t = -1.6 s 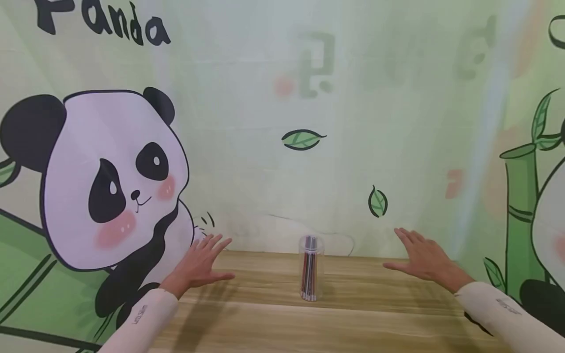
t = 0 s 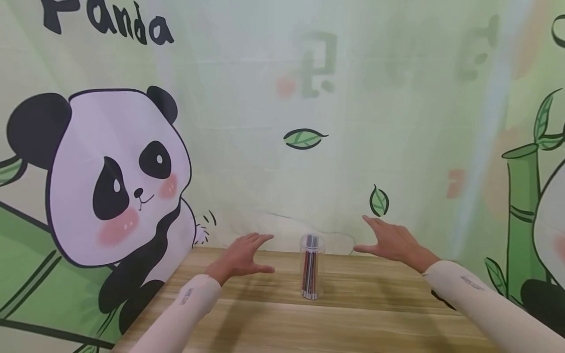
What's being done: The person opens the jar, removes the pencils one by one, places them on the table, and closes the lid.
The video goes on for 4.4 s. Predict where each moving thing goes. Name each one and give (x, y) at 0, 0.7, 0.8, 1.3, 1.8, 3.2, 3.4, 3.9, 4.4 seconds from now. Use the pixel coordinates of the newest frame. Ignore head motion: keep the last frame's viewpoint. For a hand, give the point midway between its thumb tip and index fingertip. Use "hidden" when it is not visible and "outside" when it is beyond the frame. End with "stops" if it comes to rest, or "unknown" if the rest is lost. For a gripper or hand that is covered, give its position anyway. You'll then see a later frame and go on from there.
left hand: (271, 247) (287, 248) (288, 248) (294, 249) (300, 248) (306, 249) stops
right hand: (350, 228) (332, 230) (330, 230) (320, 233) (311, 237) stops

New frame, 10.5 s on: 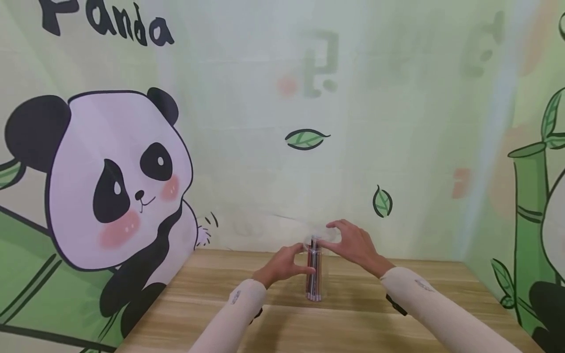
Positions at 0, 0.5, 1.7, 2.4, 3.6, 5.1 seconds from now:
clear round plastic lid: (328, 234) (343, 237) (342, 266) (341, 284) (339, 292) (340, 294)
right hand: (317, 230) (330, 231) (334, 261) (333, 277) (333, 287) (333, 244)

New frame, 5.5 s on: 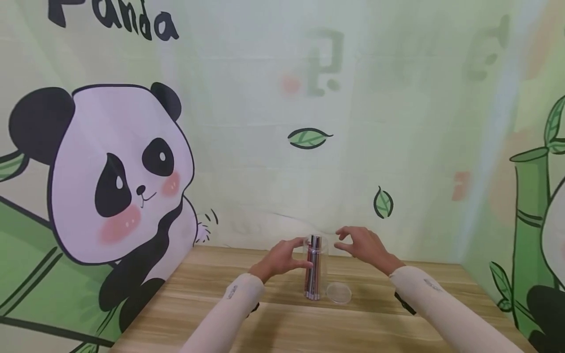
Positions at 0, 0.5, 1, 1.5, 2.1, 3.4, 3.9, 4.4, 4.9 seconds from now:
dark striped pencil: hidden hidden hidden hidden hidden (320, 236) (320, 232) (322, 229) (322, 223)
right hand: (329, 235) (319, 230) (311, 234) (309, 236) (309, 236) (315, 209) (316, 203) (318, 197) (320, 191)

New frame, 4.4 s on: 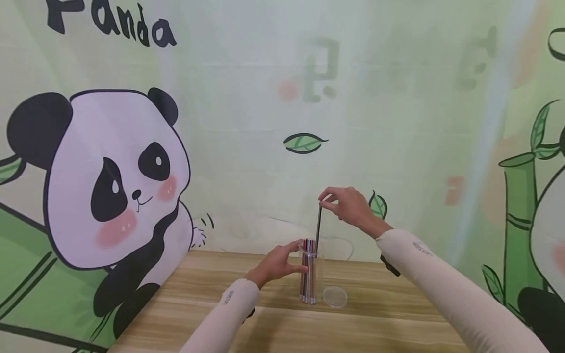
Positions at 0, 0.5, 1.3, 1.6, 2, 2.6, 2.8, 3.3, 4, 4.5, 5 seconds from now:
dark striped pencil: (318, 231) (318, 225) (326, 215) (334, 220) (341, 234) (350, 279) (353, 286) (350, 292) (352, 301) (352, 304) (350, 307)
right hand: (314, 201) (315, 194) (320, 185) (325, 186) (331, 202) (338, 239) (340, 246) (336, 252) (339, 265) (339, 268) (340, 270)

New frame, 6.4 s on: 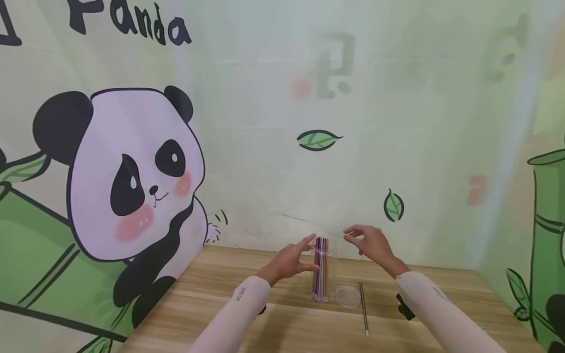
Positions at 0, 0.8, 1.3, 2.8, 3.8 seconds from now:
dark striped pencil: hidden hidden hidden (323, 254) (335, 233)
right hand: (337, 232) (315, 235) (315, 237) (323, 223) (335, 203)

